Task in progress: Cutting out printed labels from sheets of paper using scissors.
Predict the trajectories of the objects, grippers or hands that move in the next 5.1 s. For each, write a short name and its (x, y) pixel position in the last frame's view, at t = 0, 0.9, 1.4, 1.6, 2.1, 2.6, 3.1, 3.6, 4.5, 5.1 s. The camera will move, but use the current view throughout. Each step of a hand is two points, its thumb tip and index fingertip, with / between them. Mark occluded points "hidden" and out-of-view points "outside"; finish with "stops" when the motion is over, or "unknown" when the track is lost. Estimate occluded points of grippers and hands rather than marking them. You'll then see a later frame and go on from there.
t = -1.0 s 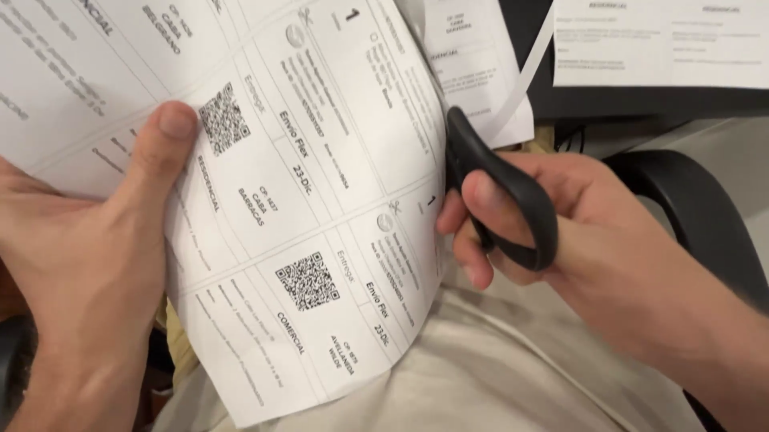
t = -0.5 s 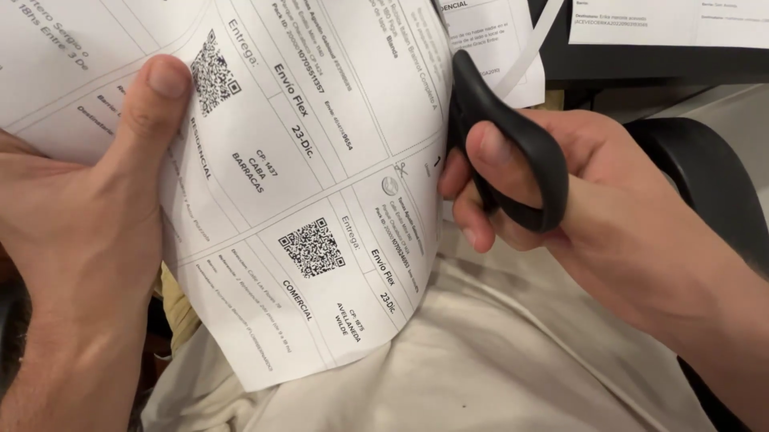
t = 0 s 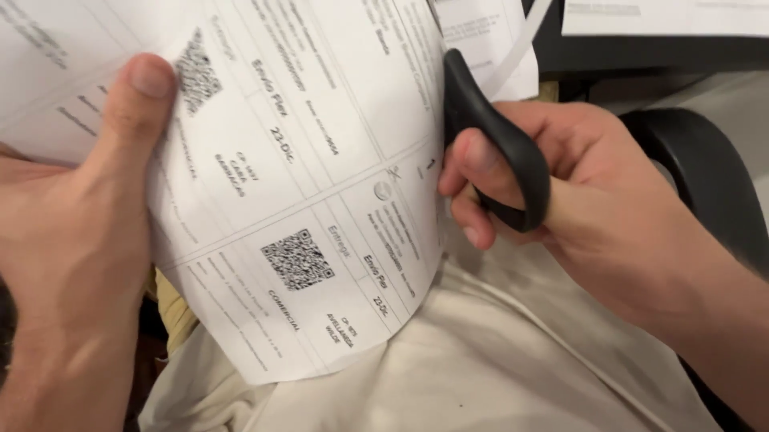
white sheet with three printed labels: (238, 108) (238, 147) (224, 101) (232, 100) (228, 61) (228, 52) (260, 128) (277, 129) (271, 161) (269, 57)
black-handled scissors: (461, 84) (435, 121) (436, 60) (435, 60) (436, 44) (437, 27) (439, 9) outside outside outside
left hand: (159, 63)/(109, 46) (168, 71)/(101, 42) (197, 106)/(137, 88) (214, 106)/(153, 103) (246, 104)/(168, 84) (221, 60)/(132, 7) (239, 141)/(177, 60) (249, 143)/(197, 72) (229, 185)/(257, 114) outside
right hand: (462, 143)/(457, 202) (450, 90)/(436, 152) (437, 109)/(432, 170) (434, 104)/(431, 160) unknown

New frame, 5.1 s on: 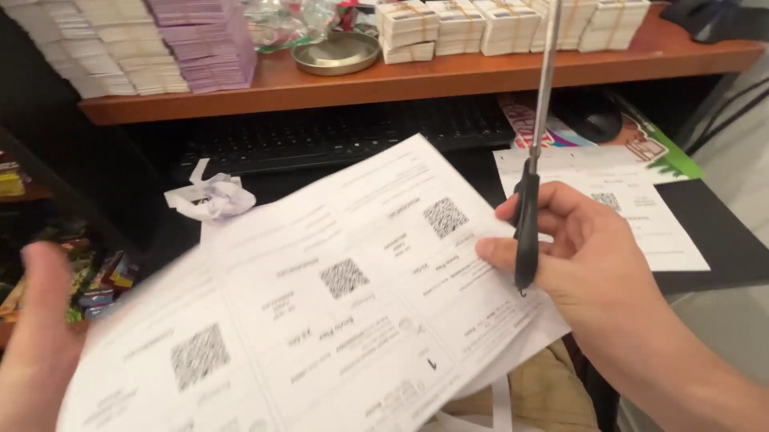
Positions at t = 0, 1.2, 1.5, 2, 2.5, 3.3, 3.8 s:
white sheet with three printed labels: (318, 306) (321, 268) (300, 268) (226, 242) (346, 268) (252, 246) (258, 249)
black-handled scissors: (530, 174) (522, 189) (525, 191) (523, 317) (610, 380) (485, 301) (479, 291)
left hand: (55, 242)/(224, 267) (258, 233)/(277, 262) (226, 267)/(221, 286) (155, 289)/(130, 277) (274, 296)/(264, 282) (177, 295)/(154, 273) (176, 293)/(157, 287)
right hand: (480, 247)/(503, 221) (487, 264)/(485, 258) (495, 256)/(485, 256) (579, 328)/(556, 424) (655, 381)/outside (513, 321)/(501, 398) (496, 311)/(489, 376)

